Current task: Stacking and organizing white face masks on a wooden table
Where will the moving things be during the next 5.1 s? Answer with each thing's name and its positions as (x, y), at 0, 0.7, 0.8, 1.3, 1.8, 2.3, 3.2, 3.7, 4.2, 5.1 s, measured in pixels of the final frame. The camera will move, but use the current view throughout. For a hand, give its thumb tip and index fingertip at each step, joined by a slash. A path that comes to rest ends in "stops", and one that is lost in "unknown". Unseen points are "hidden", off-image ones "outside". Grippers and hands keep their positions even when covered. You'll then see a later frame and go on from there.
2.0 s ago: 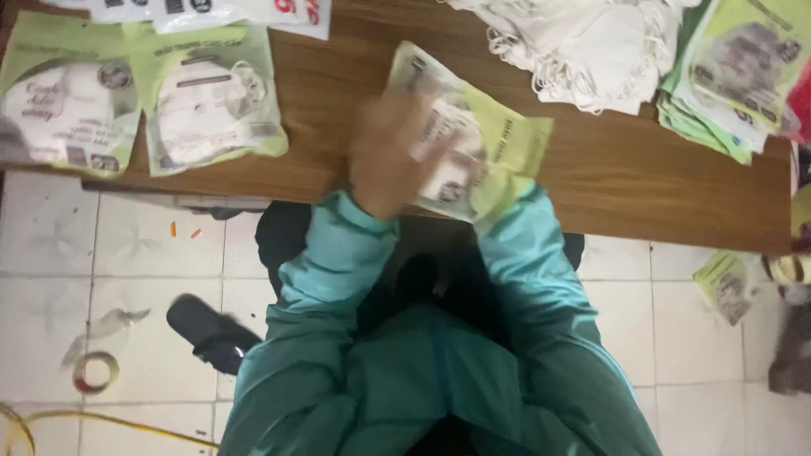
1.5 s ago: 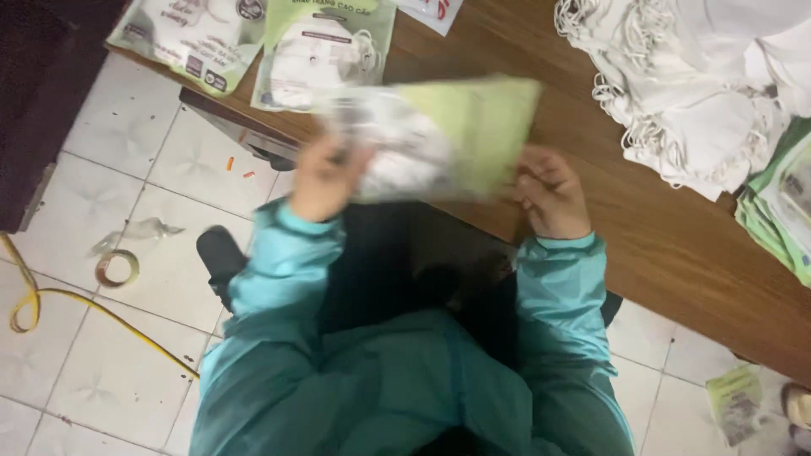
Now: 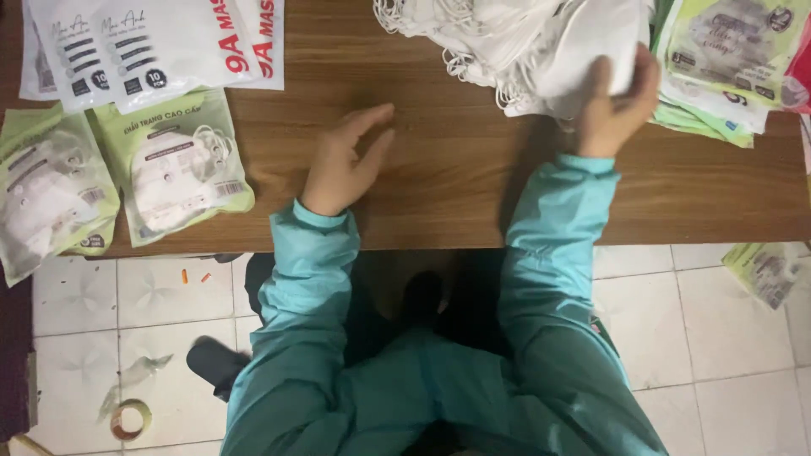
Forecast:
small bunch of white masks: (601, 51) (434, 130) (432, 127) (434, 128) (432, 128) (426, 134) (426, 134) hidden hidden (435, 142)
stack of white folded masks: hidden hidden hidden hidden hidden (431, 132) (360, 103) (407, 142) (412, 142) (355, 100)
left hand: (391, 137)/(395, 111) (363, 94)/(370, 82) (371, 92)/(377, 82) (367, 102)/(373, 92) (369, 109)/(374, 99) (389, 119)/(383, 91) (327, 94)/(334, 84) (381, 117)/(393, 105) (394, 125)/(399, 104) (327, 95)/(327, 80)
right hand: (591, 62)/(624, 45) (463, 118)/(466, 103) (468, 117)/(465, 105) (477, 107)/(469, 104) (462, 112)/(456, 90) (452, 106)/(457, 107) (447, 112)/(453, 107) (426, 118)/(434, 116) (423, 114)/(431, 114) (460, 118)/(449, 106)

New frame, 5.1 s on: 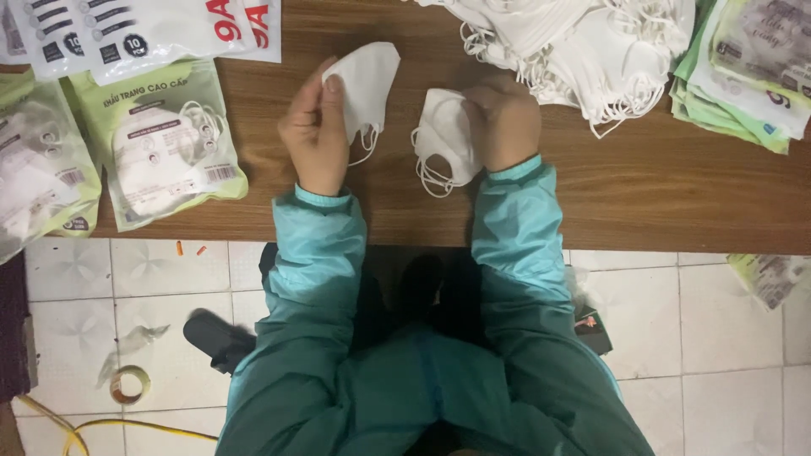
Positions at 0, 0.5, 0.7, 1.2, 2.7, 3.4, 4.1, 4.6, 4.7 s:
small bunch of white masks: (449, 137) (447, 134) (447, 132) (445, 129) (458, 83) (455, 113) (442, 142) hidden hidden
stack of white folded masks: (362, 89) (412, 133) (412, 136) (359, 70) (422, 144) (369, 87) (407, 120) (435, 135) (432, 127)
left hand: (331, 82)/(331, 64) (383, 105)/(393, 88) (389, 109)/(405, 94) (341, 91)/(339, 67) (396, 115)/(409, 95) (322, 82)/(321, 60) (371, 97)/(376, 77) (419, 117)/(419, 87) (411, 111)/(414, 86)
right hand: (477, 108)/(466, 94) (439, 112)/(443, 104) (438, 109)/(439, 102) (458, 103)/(462, 92) (443, 110)/(448, 108) (472, 107)/(484, 76) (461, 104)/(464, 107) (457, 93)/(459, 92) (466, 87)/(466, 88)

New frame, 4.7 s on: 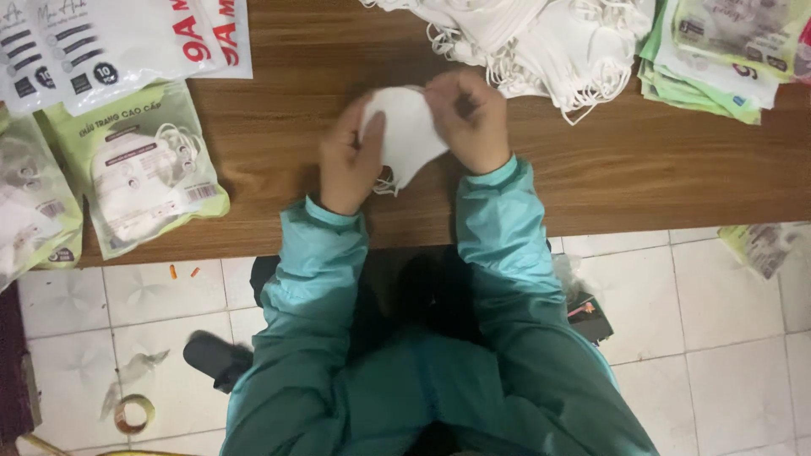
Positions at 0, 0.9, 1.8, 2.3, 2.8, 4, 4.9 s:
stack of white folded masks: (403, 133) (328, 100) (371, 124) (360, 117) (352, 114) (335, 105) (387, 152)
loose bunch of white masks: hidden hidden hidden hidden hidden (414, 116) (387, 118)
left hand: (380, 119)/(381, 95) (298, 96)/(298, 74) (338, 100)/(341, 92) (324, 93)/(330, 85) (315, 93)/(317, 86) (299, 92)/(301, 84) (366, 124)/(380, 115)
right hand: (432, 91)/(432, 93) outside (505, 9)/(499, 6) outside outside (483, 67)/(488, 65) (407, 117)/(411, 112)

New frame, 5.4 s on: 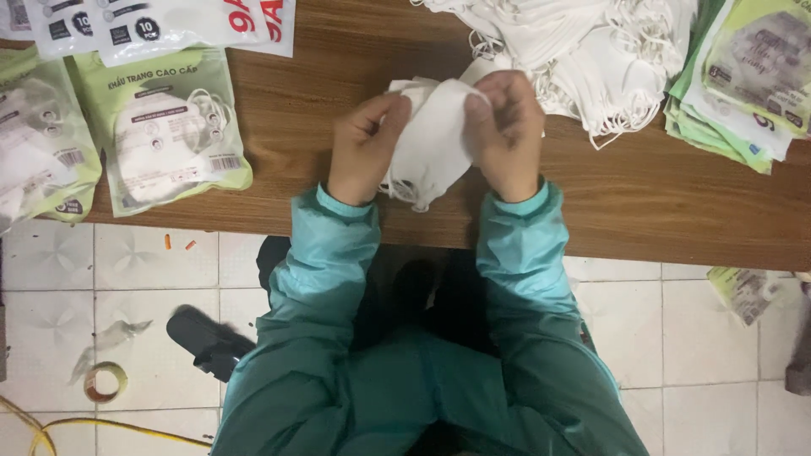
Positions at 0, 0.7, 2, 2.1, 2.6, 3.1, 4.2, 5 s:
stack of white folded masks: (426, 139) (427, 145) (371, 81) (366, 78) (369, 78) (428, 130) (372, 81) (428, 133)
left hand: (409, 107)/(418, 111) (418, 113)/(427, 105) (336, 79)/(328, 56) (341, 76)/(338, 56) (354, 76)/(357, 59) (432, 117)/(438, 92) (328, 66)/(338, 56) (403, 101)/(414, 91)
right hand: (475, 94)/(478, 94) (444, 114)/(454, 113) (488, 110)/(514, 67) (504, 103)/(513, 67) (499, 96)/(505, 64) (450, 118)/(455, 110) (500, 109)/(515, 67) (458, 107)/(463, 99)

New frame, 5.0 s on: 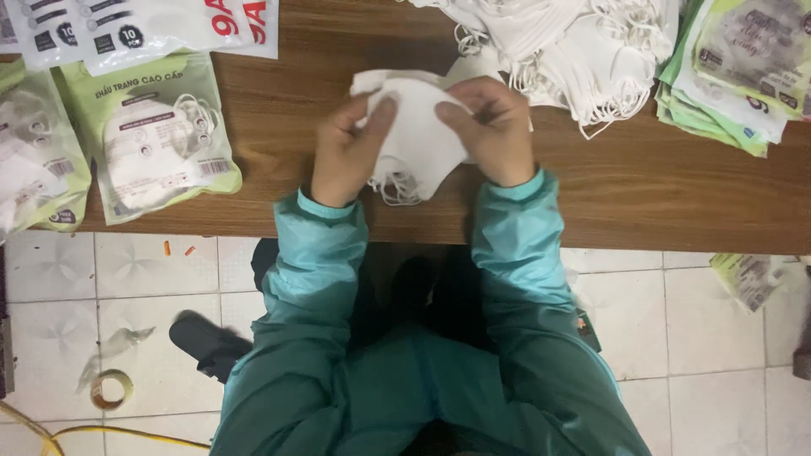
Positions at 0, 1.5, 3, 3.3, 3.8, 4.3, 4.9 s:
stack of white folded masks: (412, 133) (409, 130) (399, 126) (397, 128) (402, 129) stops
left hand: (384, 102)/(395, 92) (343, 94)/(369, 75) (363, 81)/(398, 84) (362, 85)/(412, 85) (364, 83)/(415, 86) (387, 70)/(409, 92) (372, 81)/(402, 99)
right hand: (442, 106)/(446, 97) (440, 130)/(447, 84) (437, 126)/(427, 77) (424, 126)/(418, 90) (429, 128)/(429, 109) (422, 139)/(420, 107) (415, 163)/(415, 112)

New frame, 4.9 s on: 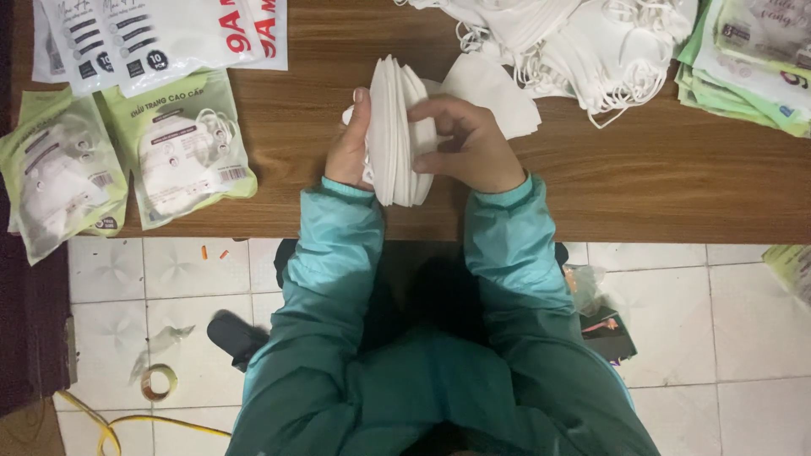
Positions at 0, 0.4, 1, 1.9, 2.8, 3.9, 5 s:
stack of white folded masks: (400, 130) (404, 132) (406, 132) (404, 131) (405, 132) (340, 95) (252, 93)
empty green mask bag: (765, 20) (765, 20) (765, 20) (765, 20) (765, 20) (765, 20) (614, 31)
left hand: (365, 87)/(397, 103) (374, 83)/(398, 105) (374, 78)/(398, 95) (363, 91)/(400, 87) (366, 93)/(380, 102) (315, 89)/(332, 72) (250, 85)/(267, 58)
right hand: (415, 164)/(413, 115) (424, 143)/(411, 110) (426, 128)/(417, 103) (419, 153)/(418, 111) (424, 128)/(420, 80) (769, 49)/(776, 16) outside/(621, 5)

